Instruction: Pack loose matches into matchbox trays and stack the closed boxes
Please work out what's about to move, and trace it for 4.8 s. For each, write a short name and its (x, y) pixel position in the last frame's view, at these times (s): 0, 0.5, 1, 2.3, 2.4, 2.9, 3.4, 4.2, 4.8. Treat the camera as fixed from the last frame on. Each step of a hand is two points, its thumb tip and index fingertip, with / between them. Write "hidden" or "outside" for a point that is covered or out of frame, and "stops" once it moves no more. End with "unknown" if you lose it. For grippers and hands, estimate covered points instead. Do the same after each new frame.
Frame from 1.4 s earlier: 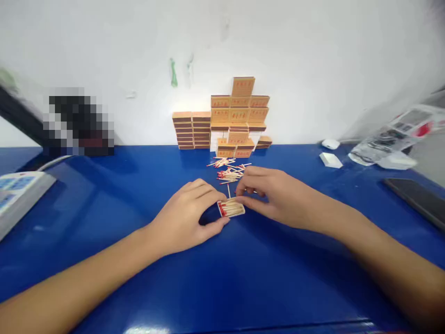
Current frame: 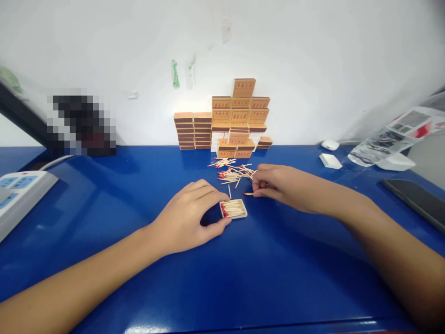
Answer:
red-tipped wooden match: (250, 194) (241, 189) (242, 194) hidden hidden hidden hidden hidden hidden
red-tipped wooden match: (229, 191) (229, 191) (229, 191) (230, 192) (229, 192) (235, 192) (232, 212) hidden hidden
left hand: (228, 218)/(232, 205) (228, 218)/(232, 205) (228, 218)/(232, 203) (226, 223)/(233, 206) (225, 223)/(233, 208) (228, 225)/(232, 207) (228, 224)/(222, 212) (228, 220)/(223, 208) (227, 219)/(222, 207)
right hand: (253, 190)/(258, 195) (243, 186)/(237, 185) (246, 191)/(250, 197) (236, 191)/(228, 194) (235, 192)/(230, 197) (242, 189)/(247, 195) (236, 212)/(244, 215) (256, 177)/(260, 180) (253, 175)/(258, 180)

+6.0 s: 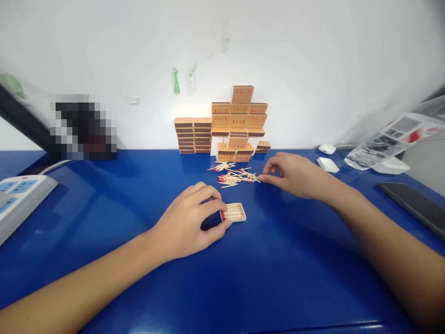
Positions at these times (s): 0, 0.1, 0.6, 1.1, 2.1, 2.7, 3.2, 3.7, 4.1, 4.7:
red-tipped wooden match: (254, 177) (254, 179) (253, 180) (232, 213) (235, 213) hidden hidden hidden hidden hidden
red-tipped wooden match: hidden hidden hidden hidden hidden (248, 175) (243, 181) (232, 206) hidden hidden
left hand: (228, 219)/(229, 214) (228, 218)/(228, 214) (229, 219)/(230, 206) (231, 223)/(226, 209) (230, 223)/(227, 210) (230, 220)/(226, 207) (227, 219)/(223, 208) (228, 218)/(226, 206) stops
right hand: (261, 176)/(267, 177) (259, 179)/(264, 180) (257, 180)/(261, 185) (239, 215)/(248, 221) (236, 213)/(242, 220) (257, 176)/(252, 176) (246, 186)/(250, 193) (241, 195)/(239, 200) (256, 176)/(256, 177) (250, 182)/(255, 186)

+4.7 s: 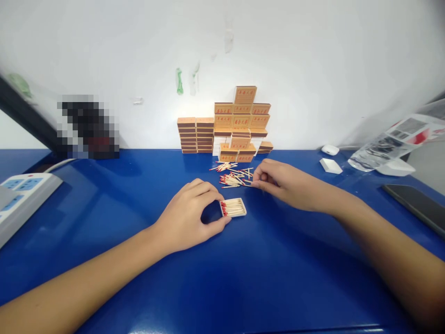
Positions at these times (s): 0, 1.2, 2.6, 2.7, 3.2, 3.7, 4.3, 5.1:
red-tipped wooden match: (248, 185) (247, 184) (234, 207) (235, 209) hidden hidden hidden hidden
right hand: (252, 182)/(257, 186) (254, 186)/(258, 188) (238, 202)/(240, 205) (237, 202)/(239, 206) (238, 203)/(240, 207) (239, 201)/(238, 207) (239, 204)/(235, 208) (257, 182)/(260, 184)

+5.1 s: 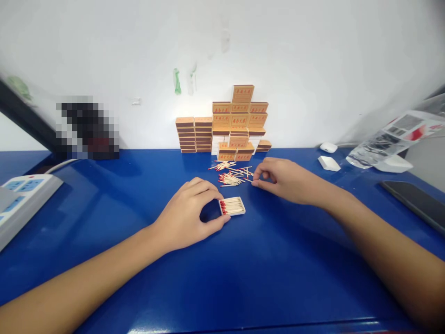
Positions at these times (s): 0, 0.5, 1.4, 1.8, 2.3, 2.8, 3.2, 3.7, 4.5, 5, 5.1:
white matchbox tray: (232, 206) (232, 207) (231, 204) (232, 206) (232, 206) (230, 205) (230, 207) (222, 188) (223, 182) stops
orange matchbox sleeve: (265, 143) (265, 143) (265, 143) (265, 143) (265, 143) (265, 143) (265, 143) (285, 127) (245, 176) stops
red-tipped wooden match: (248, 181) (232, 203) hidden hidden hidden hidden hidden hidden hidden hidden hidden
red-tipped wooden match: hidden hidden (251, 175) (233, 198) (232, 202) hidden hidden hidden hidden hidden hidden
left hand: (228, 217)/(226, 204) (227, 217)/(226, 204) (228, 213)/(227, 202) (227, 216)/(226, 204) (227, 216)/(226, 204) (227, 213)/(226, 203) (226, 213)/(224, 204) (218, 198)/(216, 188) (217, 194)/(216, 178) stops
right hand: (255, 180)/(258, 182) (238, 201)/(242, 206) (257, 176)/(263, 180) (241, 192)/(245, 199) (238, 198)/(240, 205) (253, 165)/(256, 171) (273, 139)/(276, 149) (279, 125)/(296, 137) (252, 174)/(260, 186) (247, 174)/(252, 182) (246, 177)/(252, 183)

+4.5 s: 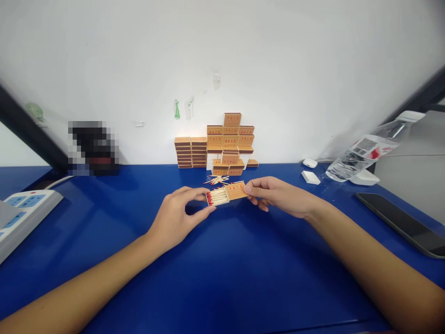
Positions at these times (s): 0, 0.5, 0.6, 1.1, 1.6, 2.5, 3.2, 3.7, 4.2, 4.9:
orange matchbox sleeve: (236, 191) (236, 191) (236, 192) (232, 195) (220, 204) (178, 134) (196, 135) stops
white matchbox tray: (311, 177) (311, 177) (311, 177) (311, 177) (311, 177) (311, 177) (311, 177) (311, 177) (305, 176) (216, 223)
left hand: (212, 207)/(212, 193) (212, 207)/(211, 192) (212, 208)/(212, 192) (212, 210)/(212, 195) (217, 213)/(215, 194) (187, 138)/(175, 129) (197, 137)/(190, 133) (198, 191)/(195, 192) (199, 197)/(199, 197) (215, 231)/(212, 219)
right hand: (242, 189)/(250, 200) (238, 189)/(243, 196) (238, 192)/(243, 197) (240, 188)/(242, 197) (228, 198)/(210, 210) (227, 203)/(220, 200) (234, 190)/(237, 202) (256, 161)/(259, 164) (299, 171)/(311, 175) (220, 197)/(226, 192)

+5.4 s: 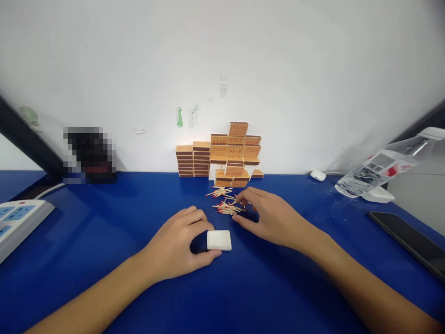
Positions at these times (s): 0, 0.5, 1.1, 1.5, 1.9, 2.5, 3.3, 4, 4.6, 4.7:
bunch of red-tipped matches: (227, 209) (228, 206) (230, 216) (236, 219) (236, 221) (228, 230) (223, 239) (222, 234) stops
left hand: (217, 249)/(216, 237) (216, 243)/(216, 231) (220, 245)/(220, 233) (219, 245)/(219, 232) (220, 245)/(220, 232) (221, 246)/(220, 232) (219, 248)/(220, 235) (220, 242)/(220, 228) stops
right hand: (234, 214)/(237, 207) (225, 210)/(231, 212) (228, 218)/(235, 222) (234, 220)/(244, 227) (235, 225)/(242, 227) (235, 230)/(238, 237) (235, 240)/(242, 246) (234, 231)/(236, 237) stops

